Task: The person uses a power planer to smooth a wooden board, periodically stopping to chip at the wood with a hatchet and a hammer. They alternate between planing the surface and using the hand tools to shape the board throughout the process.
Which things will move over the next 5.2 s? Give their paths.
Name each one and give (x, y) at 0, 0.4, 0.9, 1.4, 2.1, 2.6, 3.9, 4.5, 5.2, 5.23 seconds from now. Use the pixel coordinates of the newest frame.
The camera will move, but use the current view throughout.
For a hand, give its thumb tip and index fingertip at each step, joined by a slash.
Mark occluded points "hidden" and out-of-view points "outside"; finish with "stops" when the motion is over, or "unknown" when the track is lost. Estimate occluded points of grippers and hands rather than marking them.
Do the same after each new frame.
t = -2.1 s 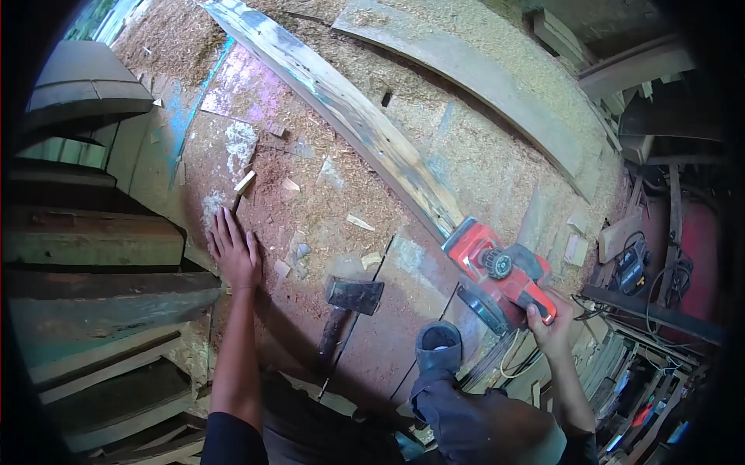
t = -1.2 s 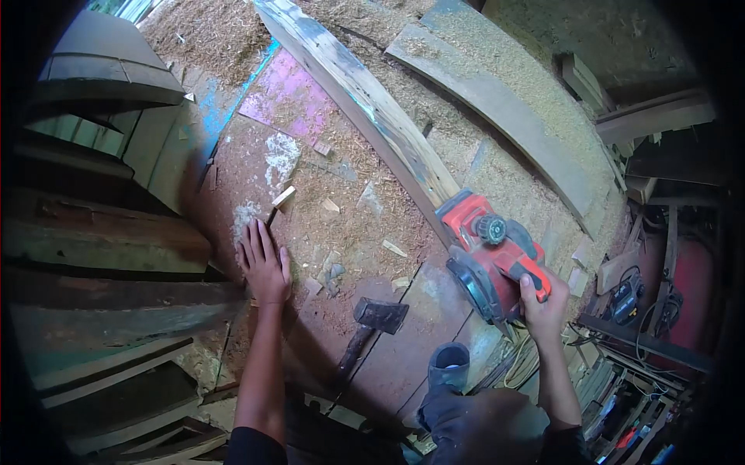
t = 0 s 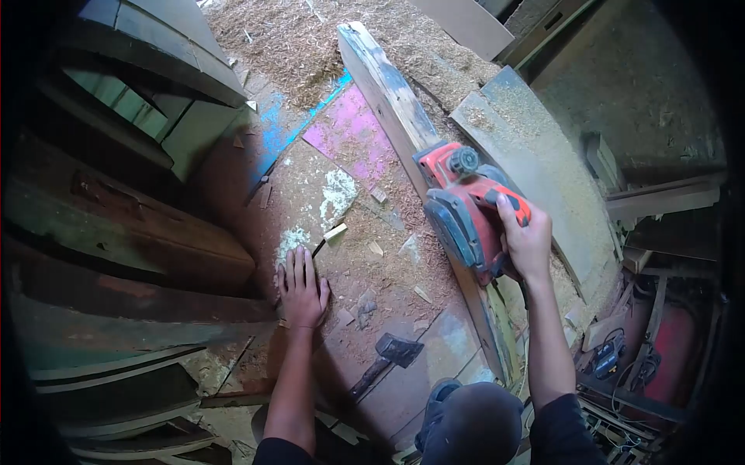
red and grey power planer: (468, 213) (443, 168) (400, 99) (374, 55) outside outside (571, 408) (627, 395) (626, 385) (620, 383)
white power cord: hidden hidden hidden hidden hidden (482, 166) (563, 347) (549, 345) (522, 427) (522, 426)
left hand: (322, 279)/(306, 251) (322, 280)/(305, 251) (323, 280)/(305, 251) (323, 282)/(307, 252) (322, 282)/(307, 253) (322, 284)/(307, 253) (487, 323)/(516, 309) (539, 332)/(548, 310) outside outside
right hand: (499, 200)/(499, 204) (466, 135)/(468, 148) (411, 47)/(423, 78) (378, 3)/(395, 32) outside outside (587, 417)/(575, 422) (636, 423)/(631, 407) (640, 399)/(632, 391) (637, 393)/(628, 388)

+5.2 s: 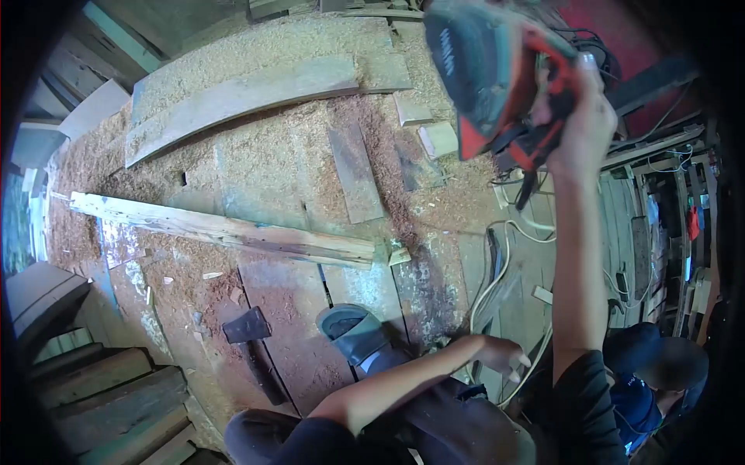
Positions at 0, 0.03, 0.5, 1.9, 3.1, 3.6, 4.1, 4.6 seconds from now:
red and grey power planer: (501, 76) (487, 88) (355, 153) (349, 167) (349, 167) (347, 169) (367, 123) (391, 180)
long wooden board with teal painted face: (221, 230) (221, 230) (221, 230) (198, 241) (193, 237) (211, 239) stops
white power cord: (501, 279) (499, 278) (460, 318) (477, 258) (477, 258) (477, 258) (481, 303) (527, 293)
left hand: (515, 380)/(526, 367) (508, 375)/(519, 360) (421, 355)/(435, 340) (203, 264)/(203, 263) (194, 255)/(172, 252) (320, 290)/(312, 275) (493, 323)/(498, 314) (475, 379)/(477, 373)
right hand: (582, 60)/(552, 72) (560, 61)/(534, 78) (376, 116)/(379, 137) (303, 297)/(279, 262) (298, 243)/(289, 204) (349, 139)/(356, 153) (411, 81)/(404, 103) (426, 163)/(426, 177)

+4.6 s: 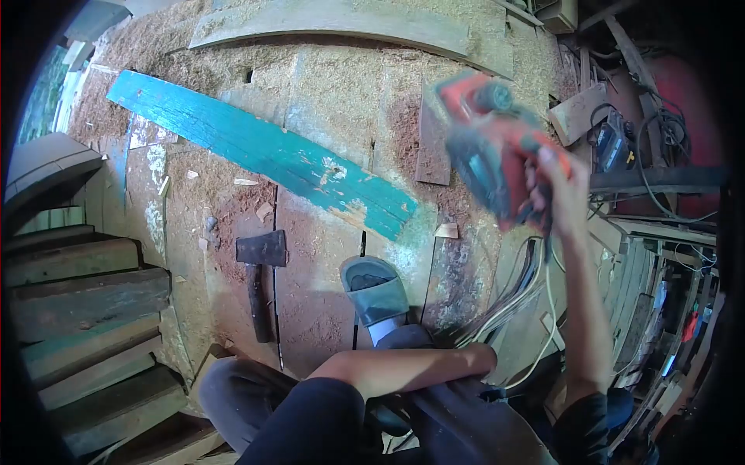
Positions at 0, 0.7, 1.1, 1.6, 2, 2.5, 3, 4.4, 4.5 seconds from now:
red and grey power planer: (498, 149) (441, 232) (433, 230) (430, 231) (428, 233) (431, 228) stops
white power cord: (547, 314) (505, 306) stops
left hand: (471, 379)/(473, 374) (268, 190)/(275, 180) (193, 215)/(172, 200) unknown
right hand: (542, 147)/(530, 161) (469, 252)/(468, 249) (469, 239)/(469, 255) (466, 242)/(465, 255) (463, 246)/(461, 256) (467, 236)/(467, 248) stops

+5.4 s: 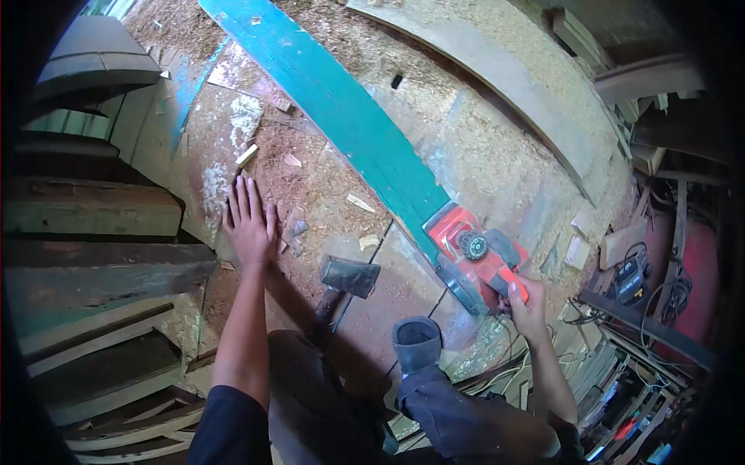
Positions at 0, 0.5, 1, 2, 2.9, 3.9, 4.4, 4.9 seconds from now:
red and grey power planer: (475, 260) (453, 226) (410, 166) (302, 62) (242, 4) outside outside outside
white power cord: (510, 355) (510, 355) hidden hidden hidden hidden (326, 20) (477, 225)
right hand: (509, 282)/(502, 294) (492, 245)/(486, 263) (451, 173)/(447, 199) (330, 20)/(338, 56) outside outside unknown

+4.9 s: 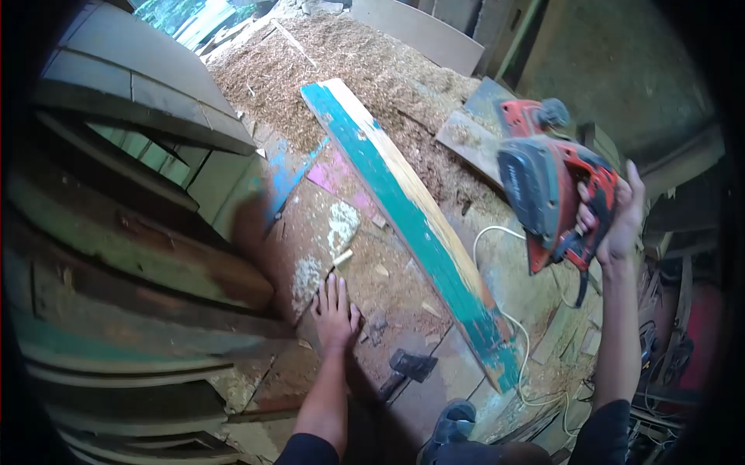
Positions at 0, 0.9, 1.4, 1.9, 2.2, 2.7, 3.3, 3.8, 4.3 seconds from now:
red and grey power planer: (554, 188) (629, 438) (554, 423) (536, 415) (532, 415) (531, 415) (537, 412) (528, 413) (521, 407)
white power cord: (518, 331) (528, 429) (511, 464) (498, 454) (502, 455) (511, 447) (526, 441) (518, 445) (518, 445)
left hand: (352, 305)/(340, 279) outside outside (469, 448)/(469, 438) outside outside outside (463, 421)/(469, 420) (331, 336)/(328, 319)

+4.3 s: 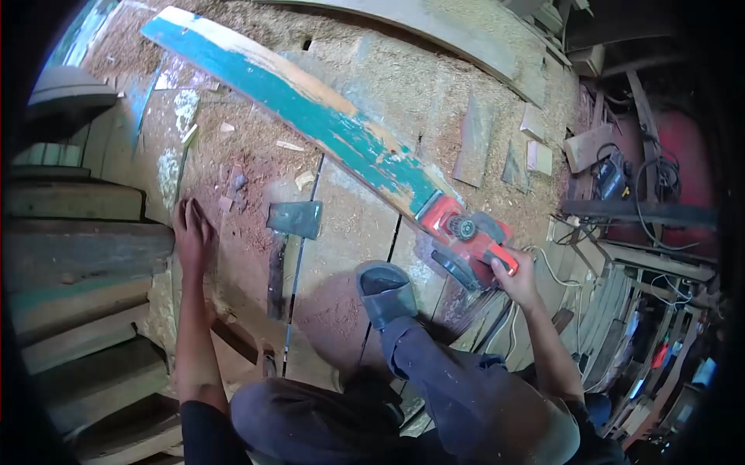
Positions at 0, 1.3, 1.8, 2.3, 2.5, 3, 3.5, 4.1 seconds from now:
red and grey power planer: (466, 242) (415, 193) (374, 156) (309, 115) (287, 100) (239, 68) (196, 46) (167, 37)
white power cord: (512, 325) (512, 325) (512, 325) (512, 325) (512, 325) (454, 272) (228, 93) (197, 68)
left hand: (200, 219)/(189, 199) (178, 176)/(160, 167) stops
right hand: (490, 262)/(492, 258) (446, 212)/(449, 211) (403, 167)/(409, 167) (328, 112)/(340, 119) (303, 91)/(318, 100) (251, 52)/(267, 60) (200, 29)/(219, 30) (167, 16)/(183, 20)

